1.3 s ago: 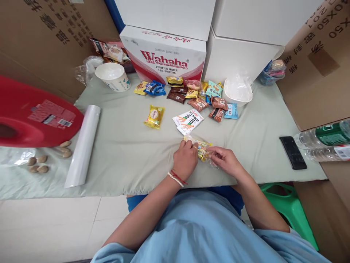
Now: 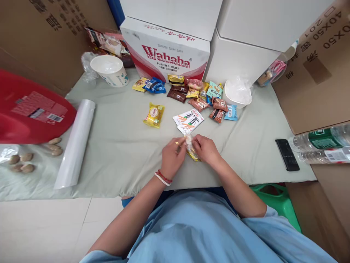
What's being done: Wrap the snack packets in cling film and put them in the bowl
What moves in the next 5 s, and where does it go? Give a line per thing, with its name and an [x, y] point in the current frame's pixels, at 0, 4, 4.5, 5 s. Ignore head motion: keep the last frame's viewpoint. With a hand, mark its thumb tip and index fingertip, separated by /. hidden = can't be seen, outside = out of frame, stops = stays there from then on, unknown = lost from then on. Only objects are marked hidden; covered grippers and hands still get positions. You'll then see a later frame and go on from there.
film-wrapped yellow snack packets: [191, 148] [258, 83] hidden hidden
right hand: [194, 141]/[192, 144] [255, 94]/[254, 90] [259, 81]/[256, 79] [252, 109]/[249, 107]

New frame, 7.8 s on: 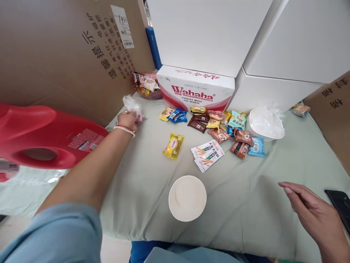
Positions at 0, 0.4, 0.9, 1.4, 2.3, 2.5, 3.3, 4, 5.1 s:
white paper cup: [187, 198] [187, 198] [187, 198] [198, 192] [331, 88] [314, 94] stops
clear sheet of cling film: [132, 106] [216, 194] [272, 117] [268, 119] stops
translucent pink bowl: [148, 89] [148, 89] [148, 89] [148, 89] [148, 89] [148, 89] [148, 92] [183, 134] outside
bunch of assorted snack packets: [145, 81] [145, 81] [145, 81] [145, 81] [145, 81] [145, 81] [146, 85] [180, 131] [199, 134]
left hand: [144, 105]/[143, 118] [214, 208]/[205, 214] [169, 209]/[168, 199] [189, 209]/[191, 209] [194, 217]/[199, 203] unknown
right hand: [287, 192]/[280, 186] [223, 207]/[214, 181] [282, 116]/[277, 114] [277, 128]/[280, 118] [330, 96]/[345, 94] [289, 143]/[285, 143] [273, 223]/[270, 207] [273, 220]/[270, 206] [340, 220]/[332, 209]

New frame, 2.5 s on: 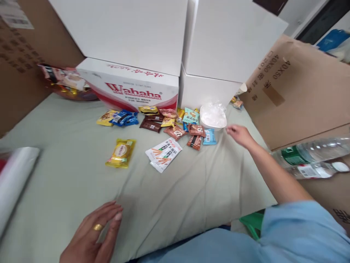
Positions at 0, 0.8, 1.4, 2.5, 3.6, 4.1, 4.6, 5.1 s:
clear sheet of cling film: [213, 113] [213, 113] [213, 113] [213, 113] [215, 109] [190, 194] [187, 202] [179, 204]
translucent pink bowl: [72, 89] [73, 92] [120, 138] [257, 157] [249, 133] stops
bunch of assorted snack packets: [63, 77] [68, 82] [117, 134] [153, 135] stops
right hand: [229, 130]/[228, 130] [227, 197]/[224, 185] [226, 195]/[223, 184] [256, 177]/[253, 171] [211, 104]/[212, 108] [197, 192]/[201, 193] [194, 201]/[198, 201] [190, 210]/[189, 203]

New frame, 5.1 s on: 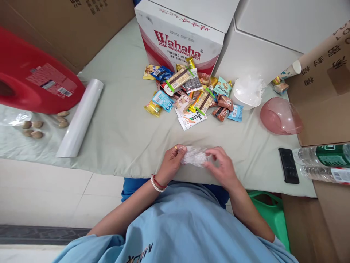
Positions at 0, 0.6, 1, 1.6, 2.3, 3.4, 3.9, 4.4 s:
clear sheet of cling film: [194, 156] [191, 143] [199, 145] [196, 148] [189, 143] [191, 152] [181, 170] [185, 159]
left hand: [188, 148]/[185, 155] [178, 145]/[181, 144] [180, 146]/[177, 145] [174, 144]/[177, 146] [166, 156]/[169, 147] [165, 151]/[161, 152] [148, 164]/[144, 174] [149, 174]/[147, 184]
right hand: [203, 160]/[203, 156] [205, 154]/[197, 162] [203, 153]/[203, 154] [219, 153]/[220, 156] [203, 136]/[202, 134] [214, 145]/[215, 149] [216, 156]/[215, 155] [179, 139]/[178, 139]

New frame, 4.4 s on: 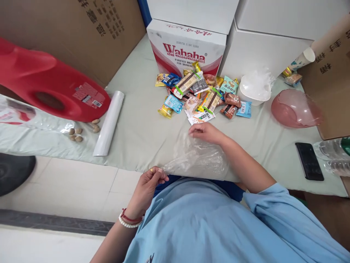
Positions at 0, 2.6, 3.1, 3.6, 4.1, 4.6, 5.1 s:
clear sheet of cling film: [197, 155] [182, 155] stops
green-edged wafer packet: [211, 101] hidden [181, 151] [186, 145] stops
green-edged wafer packet: [187, 83] [187, 83] [187, 83] [187, 83] [187, 83] [184, 89] [189, 145]
left hand: [165, 169]/[164, 178] [173, 147]/[175, 136] [170, 145]/[172, 134] [170, 144]/[171, 133] stops

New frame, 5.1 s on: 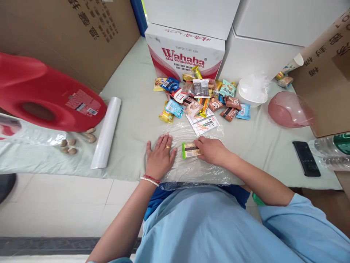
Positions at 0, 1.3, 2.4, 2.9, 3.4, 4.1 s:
clear sheet of cling film: [196, 164] [197, 147] [192, 143] [198, 150] [196, 151] [206, 150]
left hand: [175, 149]/[173, 136] [165, 156]/[165, 157] [190, 152]/[191, 146] [172, 145]/[175, 148] [174, 149]/[171, 149] [197, 158]/[200, 148]
right hand: [200, 155]/[196, 145] [221, 156]/[218, 159] [192, 128]/[191, 129] [193, 159]/[188, 161] [193, 163]/[187, 161] [216, 152]/[216, 149]

